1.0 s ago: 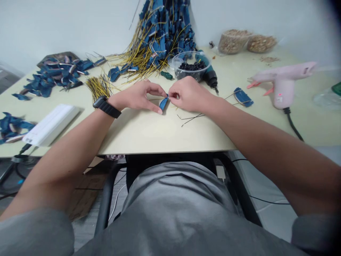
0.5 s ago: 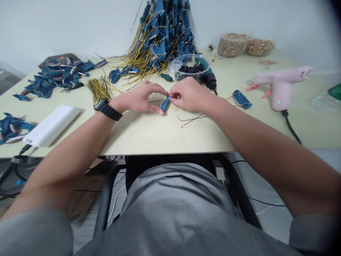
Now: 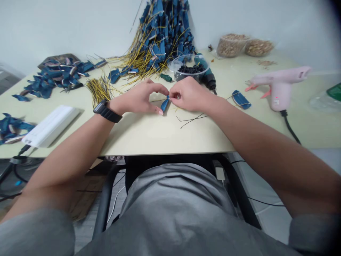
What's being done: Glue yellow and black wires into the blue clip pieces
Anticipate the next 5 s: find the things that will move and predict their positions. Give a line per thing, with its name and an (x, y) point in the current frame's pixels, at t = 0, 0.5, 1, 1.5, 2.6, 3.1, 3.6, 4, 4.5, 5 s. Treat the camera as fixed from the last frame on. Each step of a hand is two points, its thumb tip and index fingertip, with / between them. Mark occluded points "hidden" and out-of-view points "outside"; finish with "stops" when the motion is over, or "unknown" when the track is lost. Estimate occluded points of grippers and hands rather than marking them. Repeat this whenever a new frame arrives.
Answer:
blue clip piece: (165, 105) (165, 105) (165, 105) (165, 105) (164, 105) (166, 102) (168, 102) (159, 97) (158, 95) (157, 93)
yellow and black wire pair: hidden hidden hidden hidden hidden hidden hidden (132, 132) (147, 135) (151, 135)
left hand: (166, 117)/(169, 97) (166, 118)/(168, 101) (166, 117)/(168, 101) (165, 117)/(168, 100) (165, 118)/(167, 97) (172, 114)/(169, 79) unknown
right hand: (174, 99)/(172, 105) (173, 99)/(172, 105) (170, 101)/(171, 106) (171, 99)/(168, 98) (171, 100)/(168, 99) (173, 95)/(174, 98) (171, 102)/(172, 105) (159, 95)/(162, 100) (155, 92)/(157, 96) (153, 92)/(155, 93)

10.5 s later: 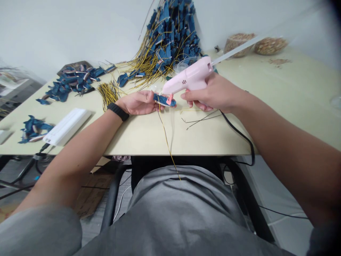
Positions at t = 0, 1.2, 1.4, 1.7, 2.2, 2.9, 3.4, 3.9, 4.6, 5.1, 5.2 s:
pink hot glue gun: (192, 76) (190, 75) (190, 75) (191, 76) (193, 76) (196, 78) (193, 81) (200, 77) (195, 83) (305, 41) (312, 57)
right hand: (175, 102)/(187, 97) (178, 99)/(187, 99) (175, 102)/(187, 99) (180, 101)/(189, 99) (180, 103)/(191, 98) (179, 105)/(189, 98) (179, 107)/(190, 103) (188, 103)/(193, 99) (181, 109)/(194, 104) (285, 62)/(271, 67) (286, 73)/(277, 72)

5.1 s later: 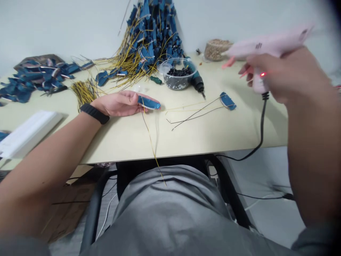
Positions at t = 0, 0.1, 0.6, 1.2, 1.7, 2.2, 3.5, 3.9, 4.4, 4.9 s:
blue clip piece: (149, 103) (149, 103) (148, 102) (138, 93) (128, 83) (160, 30) (164, 102) (160, 115) (159, 116) (158, 117)
pink hot glue gun: (266, 51) (271, 65) (262, 85) stops
yellow and black wire pair: (151, 144) (151, 144) (151, 143) (137, 137) (127, 135) hidden hidden (151, 108) (151, 109) (148, 108)
left hand: (142, 93)/(154, 105) (143, 92)/(154, 105) (140, 93)/(153, 106) (124, 83)/(149, 95) (105, 57)/(144, 79) outside (170, 116)/(169, 95) (159, 131)/(167, 110) (160, 134)/(169, 110) (155, 131)/(167, 102)
right hand: (252, 68)/(242, 72) (254, 77)/(247, 76) (251, 97)/(250, 100) (175, 87)/(174, 92) (128, 79)/(134, 89) (156, 37)/(157, 37) (165, 84)/(173, 94) (176, 81)/(181, 88) (174, 89)/(179, 95) (174, 87)/(180, 93)

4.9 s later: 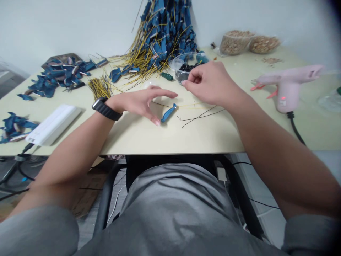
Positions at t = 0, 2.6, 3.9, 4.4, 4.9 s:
left hand: (165, 127)/(178, 98) (132, 74)/(143, 69) (157, 100)/(151, 103) (163, 107)/(152, 103) (158, 107)/(150, 107)
right hand: (187, 83)/(192, 89) (165, 88)/(169, 95) (159, 102)/(162, 103) (160, 104)/(169, 107) (161, 107)/(169, 108)

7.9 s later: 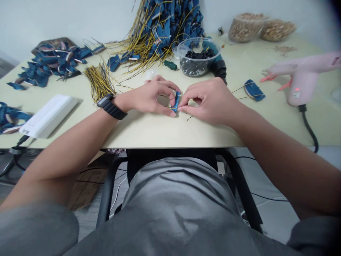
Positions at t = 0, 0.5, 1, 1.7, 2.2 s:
left hand: (178, 119)/(171, 107) (176, 113)/(170, 108) stops

